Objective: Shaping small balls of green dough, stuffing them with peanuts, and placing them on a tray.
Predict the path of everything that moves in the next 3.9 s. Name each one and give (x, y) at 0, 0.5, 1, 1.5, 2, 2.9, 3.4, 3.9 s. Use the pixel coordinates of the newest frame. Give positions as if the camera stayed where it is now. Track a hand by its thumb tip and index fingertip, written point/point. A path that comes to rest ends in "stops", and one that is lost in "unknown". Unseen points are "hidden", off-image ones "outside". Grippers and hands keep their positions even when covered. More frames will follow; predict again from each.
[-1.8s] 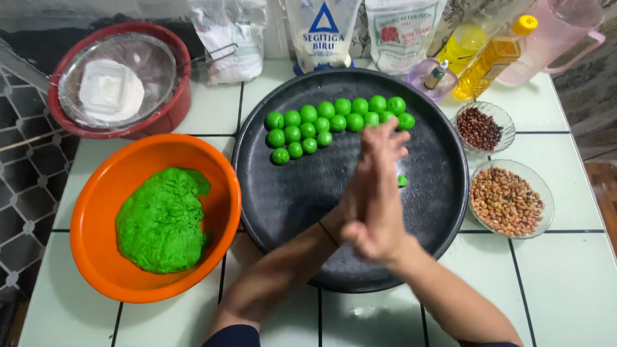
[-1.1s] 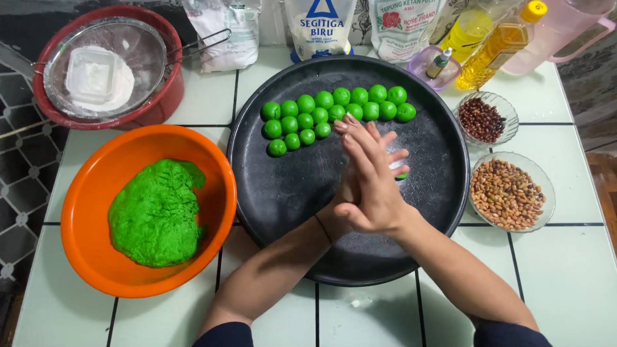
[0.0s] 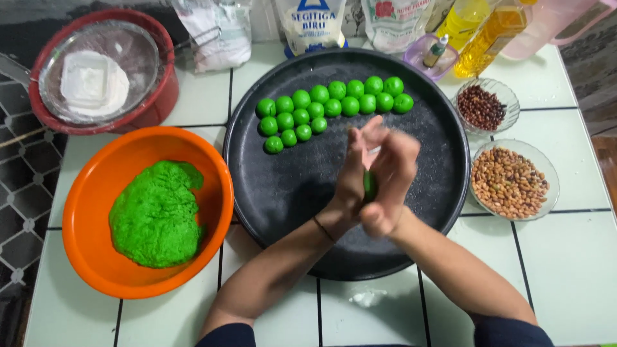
left hand: (349, 129)/(377, 117) (343, 119)/(374, 105) (334, 131)/(366, 107) (322, 125)/(361, 106) (311, 121)/(349, 96) (335, 130)/(358, 108) (326, 128)/(357, 106) (317, 117)/(345, 101)
right hand: (363, 228)/(391, 145) (342, 218)/(360, 130) (324, 226)/(338, 136) (304, 241)/(314, 157) (302, 254)/(306, 165) (319, 245)/(330, 158) (314, 246)/(316, 168) (312, 227)/(318, 149)

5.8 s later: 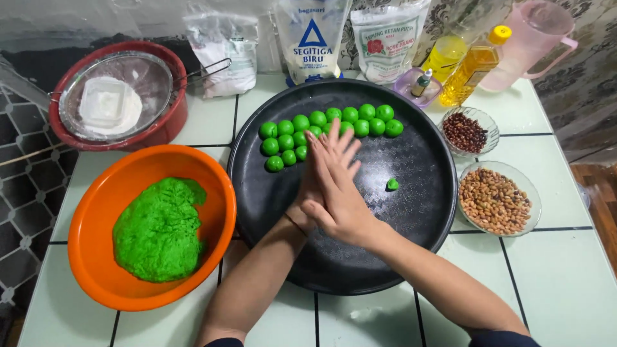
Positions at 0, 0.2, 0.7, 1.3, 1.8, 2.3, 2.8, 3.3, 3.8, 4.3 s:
left hand: (308, 135)/(337, 123) (314, 137)/(346, 118) (314, 141)/(347, 124) (313, 159)/(343, 128) (327, 156)/(357, 139) (320, 170)/(347, 141) (280, 149)/(327, 117) (282, 147)/(328, 118) stops
right hand: (304, 201)/(313, 143) (319, 188)/(331, 126) (305, 223)/(316, 149) (316, 216)/(321, 150) (308, 211)/(321, 144) (300, 220)/(305, 152) (353, 190)/(341, 174) (339, 206)/(325, 188) (335, 213)/(325, 186) (341, 201)/(332, 175)

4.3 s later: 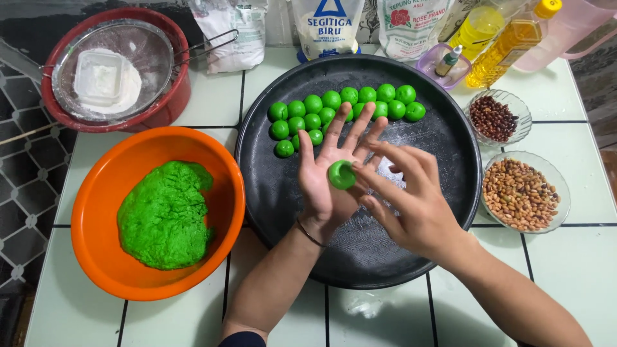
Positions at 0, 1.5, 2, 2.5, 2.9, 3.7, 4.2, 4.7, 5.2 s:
small green dough ball: (341, 174) (335, 178) (332, 183) (339, 186) (343, 184) (356, 190) (386, 193) (381, 192) (377, 190)
left hand: (301, 131)/(348, 106) (288, 148)/(326, 111) (300, 171)/(329, 127) (300, 131)/(353, 111) (308, 132)/(356, 113) (328, 138)/(377, 126) (363, 138)/(410, 133) (358, 139)/(402, 134) (351, 139)/(396, 131)
right hand: (363, 199)/(354, 169) (355, 221)/(338, 179) (355, 224)/(336, 184) (357, 233)/(344, 191) (358, 221)/(349, 182) (490, 170)/(489, 138) (489, 194)/(487, 176) (491, 190)/(488, 180) (471, 181)/(471, 168)

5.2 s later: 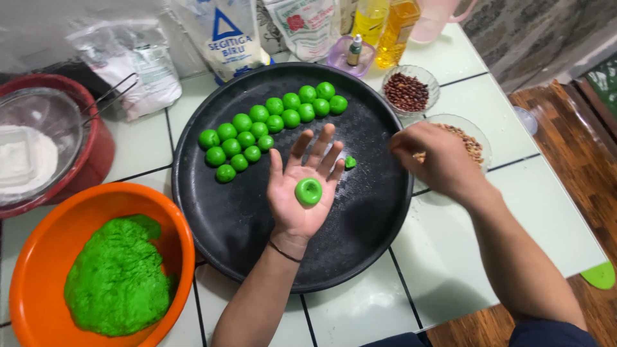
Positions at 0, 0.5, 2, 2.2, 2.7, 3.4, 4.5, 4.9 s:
small green dough ball: (308, 191) (285, 198) (280, 202) (283, 201) (284, 200) (281, 200) stops
left hand: (270, 150)/(307, 132) (244, 158)/(277, 135) (238, 165)/(272, 136) (242, 163)/(275, 136) (240, 163)/(275, 135) (243, 161)/(275, 134) (240, 162)/(271, 137) (240, 161)/(271, 138)
right hand: (396, 155)/(391, 144) (291, 198)/(276, 189) (287, 203)/(280, 198) (290, 200)/(284, 197) (292, 208)/(281, 180) (290, 203)/(279, 195) (294, 202)/(286, 190) (295, 196)/(286, 185)

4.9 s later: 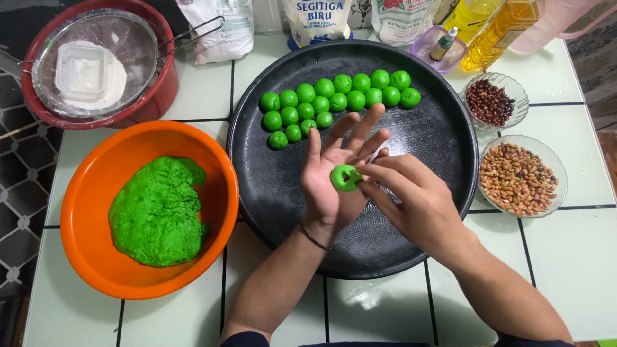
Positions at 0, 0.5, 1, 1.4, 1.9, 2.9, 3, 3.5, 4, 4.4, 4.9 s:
small green dough ball: (346, 178) (347, 180) (351, 182) (348, 177) (348, 179) (343, 177) (342, 178) (338, 177) (336, 179) stops
left hand: (313, 132)/(354, 115) (320, 133)/(362, 120) (329, 136)/(371, 122) (326, 131)/(364, 119) (338, 133)/(376, 122) (313, 129)/(355, 117) (308, 130)/(351, 115) (297, 131)/(341, 115) (289, 132)/(335, 117) (284, 131)/(330, 112) (291, 129)/(333, 115)

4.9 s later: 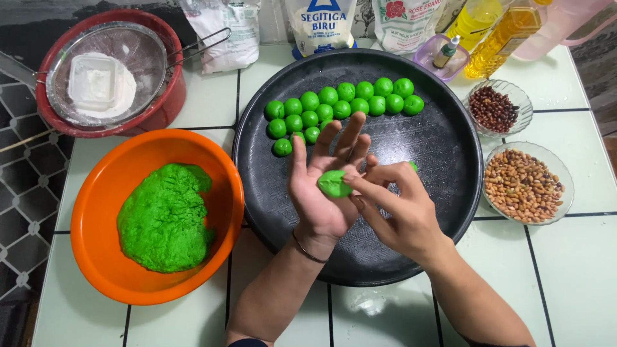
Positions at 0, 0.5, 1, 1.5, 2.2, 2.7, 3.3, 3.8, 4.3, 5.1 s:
small green dough ball: (335, 184) (338, 183) (332, 183) (310, 177) (316, 181) (338, 187) (336, 177) (343, 185) hidden hidden
left hand: (294, 137)/(335, 123) (304, 134)/(342, 123) (299, 131)/(345, 114) (258, 134)/(299, 110) (272, 135)/(313, 117) (310, 134)/(346, 99) (289, 139)/(341, 104) (295, 144)/(344, 105) (334, 144)/(388, 119) (344, 156)/(350, 127)
right hand: (360, 192)/(354, 177) (353, 197)/(343, 174) (345, 199)/(332, 168) (340, 223)/(336, 171) (338, 216)/(331, 179) (342, 204)/(340, 175) (356, 199)/(386, 149) (346, 204)/(369, 152) (324, 236)/(305, 172) (325, 220)/(307, 181)

